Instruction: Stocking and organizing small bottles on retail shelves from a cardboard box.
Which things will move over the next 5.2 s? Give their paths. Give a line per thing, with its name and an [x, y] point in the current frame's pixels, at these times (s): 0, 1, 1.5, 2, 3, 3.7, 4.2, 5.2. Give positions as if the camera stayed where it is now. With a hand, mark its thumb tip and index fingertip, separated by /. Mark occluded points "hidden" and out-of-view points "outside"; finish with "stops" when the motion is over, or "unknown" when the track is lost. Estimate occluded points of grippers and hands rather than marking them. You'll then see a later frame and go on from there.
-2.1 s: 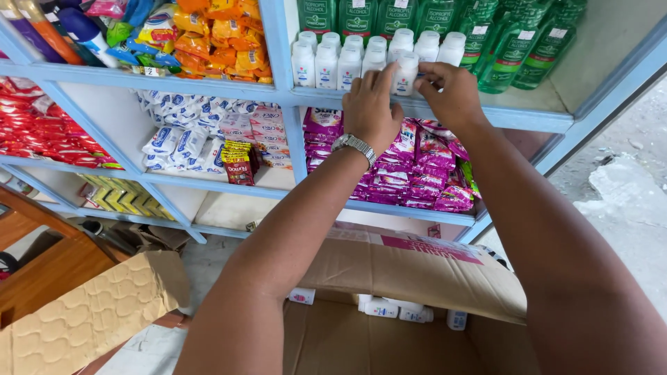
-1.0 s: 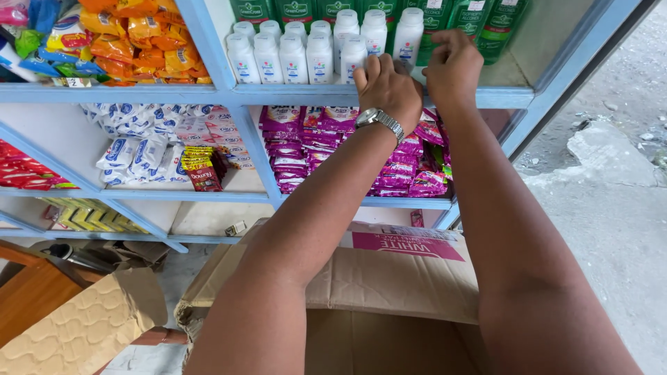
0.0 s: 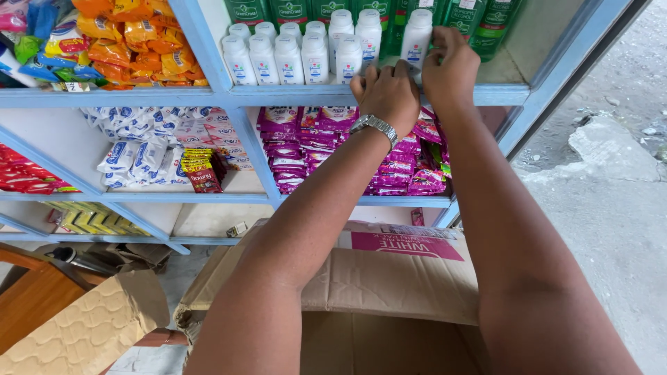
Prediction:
tall white powder bottle: [416, 39] [429, 42] stops
tall white powder bottle: [368, 35] [395, 41] [405, 43] stops
left hand: [410, 81]/[402, 63] [373, 12]/[370, 9] [412, 22]/[404, 19] [357, 3]/[341, 19] unknown
right hand: [433, 53]/[434, 31] [399, 74]/[391, 67] [395, 80]/[395, 72] [396, 73]/[389, 63] [386, 81]/[381, 70] [361, 96]/[353, 80] [354, 79]/[350, 66] [357, 77]/[360, 70]

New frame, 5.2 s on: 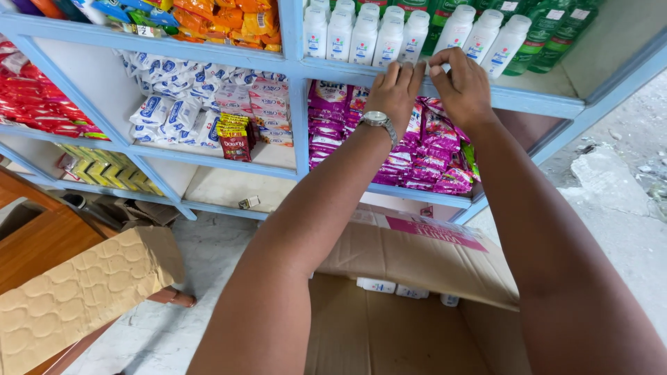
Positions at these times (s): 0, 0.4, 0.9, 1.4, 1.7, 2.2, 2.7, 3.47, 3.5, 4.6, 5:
small powder bottle with pink label: hidden [303, 278] [303, 278] [303, 278] [303, 278] [315, 290] [338, 333] outside [385, 369] [424, 171] [458, 71]
large open cardboard box: [401, 292] [401, 292] [401, 292] [401, 292] [408, 316] [412, 315] [412, 315] [416, 235] stops
left hand: [408, 92]/[421, 62] [401, 148]/[412, 134] [381, 336]/[396, 324] [343, 317]/[343, 291] [351, 369]/[351, 340] [344, 371]/[341, 343] [341, 362]/[325, 316] [377, 359]/[379, 324] [380, 353]/[381, 318] [418, 182]/[414, 145] [440, 103]/[438, 57]
right hand: [434, 70]/[436, 64] [432, 130]/[430, 90] [454, 344]/[428, 314] [371, 328]/[358, 314] [327, 289]/[319, 267] [335, 292]/[328, 270] [359, 331]/[343, 311] [397, 355]/[395, 312] [401, 350]/[399, 306] [422, 189]/[434, 154] [446, 94]/[475, 63]

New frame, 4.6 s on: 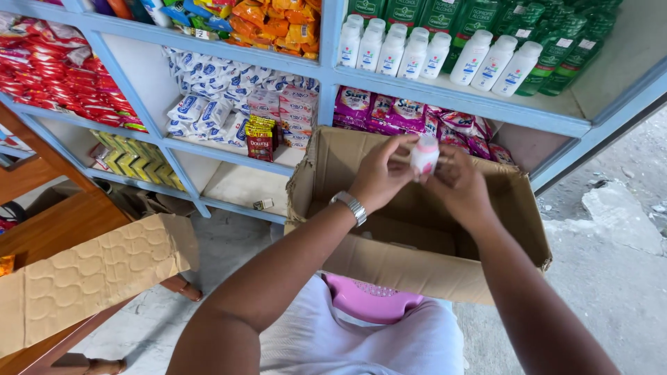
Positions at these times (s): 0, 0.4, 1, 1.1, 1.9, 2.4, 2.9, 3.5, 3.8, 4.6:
small powder bottle with pink label: [424, 156] [458, 77] [443, 61] [442, 61] [429, 81] stops
tall white powder bottle: [405, 252] [405, 252] [405, 252] [405, 252] [405, 252] [396, 249] [401, 263] [390, 287] [390, 292] [435, 264]
large open cardboard box: [415, 216] [415, 216] [415, 216] [415, 216] [420, 230] [417, 274] [417, 279] stops
left hand: [418, 170]/[417, 137] [442, 105]/[442, 65] [423, 101]/[434, 62] [422, 104]/[433, 65] [389, 263]/[403, 250] [377, 325]/[384, 321] [382, 277]/[386, 250] [386, 293]/[380, 272] [386, 288]/[374, 276] [366, 240]/[355, 242]
right hand: [422, 179]/[435, 149] [448, 99]/[473, 74] [436, 84]/[452, 71] [433, 83]/[453, 70] [409, 205]/[412, 186] [401, 268]/[394, 242] [396, 270]/[398, 240] [388, 303]/[390, 271] [392, 297]/[395, 271] [429, 276]/[436, 251]

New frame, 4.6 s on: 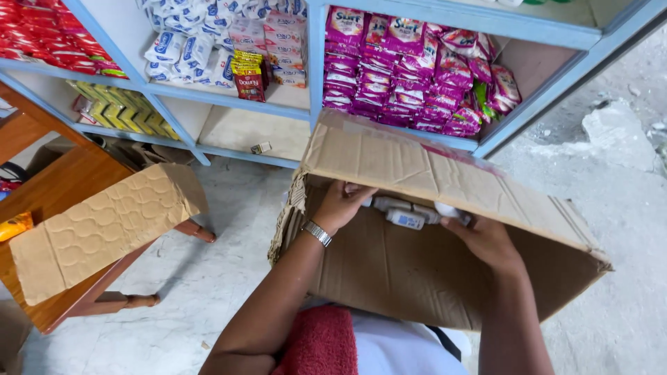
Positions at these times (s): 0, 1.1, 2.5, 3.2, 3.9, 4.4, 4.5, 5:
tall white powder bottle: [450, 210] [557, 159] outside outside outside outside stops
left hand: [375, 187]/[362, 190] [455, 210]/[467, 196] [504, 11]/outside [484, 7]/outside [493, 3]/[491, 1] [498, 24]/[491, 2] [500, 32]/outside [488, 30]/outside
right hand: [443, 223]/[451, 196] [535, 188]/[545, 144] [517, 7]/outside outside [561, 20]/[570, 10] [556, 30]/[571, 32] [556, 27]/[573, 32] [572, 24]/[582, 46]

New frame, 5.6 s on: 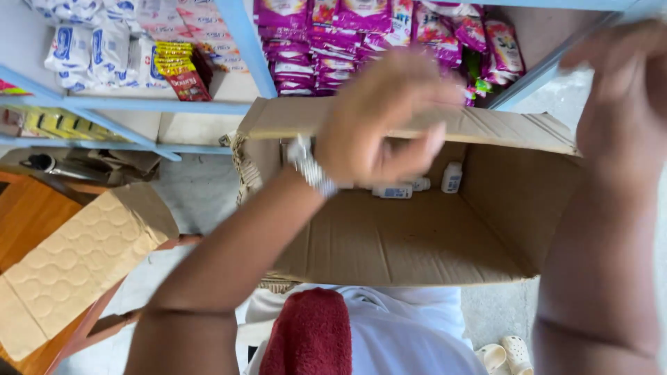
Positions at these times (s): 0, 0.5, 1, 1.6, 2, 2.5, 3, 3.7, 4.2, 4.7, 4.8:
tall white powder bottle: [393, 192] [393, 192] [398, 187] [383, 203] [387, 225] [386, 234] [402, 219] [561, 172] outside outside outside
left hand: [436, 128]/[448, 95] [380, 191]/[386, 176] [379, 202]/[388, 175] [370, 213]/[374, 190] [371, 237]/[371, 214] [375, 225]/[369, 227] [392, 235]/[394, 214] [525, 204]/[541, 149] [523, 23]/outside [510, 20]/outside [508, 22]/outside
right hand: [599, 81]/[577, 89] [407, 190]/[398, 177] [415, 194]/[408, 176] [394, 211]/[389, 192] [403, 232]/[397, 212] [395, 251]/[393, 223] [407, 243]/[404, 218] [537, 202]/[563, 154] outside outside outside

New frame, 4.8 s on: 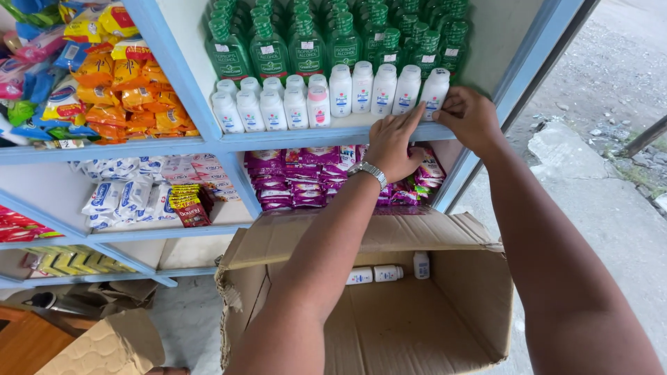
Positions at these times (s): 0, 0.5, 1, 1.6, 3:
tall white powder bottle: [434, 94] [430, 91] [426, 94] [424, 103] [424, 103]
large open cardboard box: [367, 294] [367, 294] [367, 294] [367, 294] [389, 280]
left hand: [418, 155]/[423, 102] [419, 157]/[422, 108] [416, 160]/[420, 110] [408, 222]/[408, 187] [338, 316]/[337, 304]
right hand: [434, 117]/[443, 99] [428, 113]/[439, 96] [426, 115]/[444, 98] [437, 177]/[446, 160] [385, 278]/[386, 258]

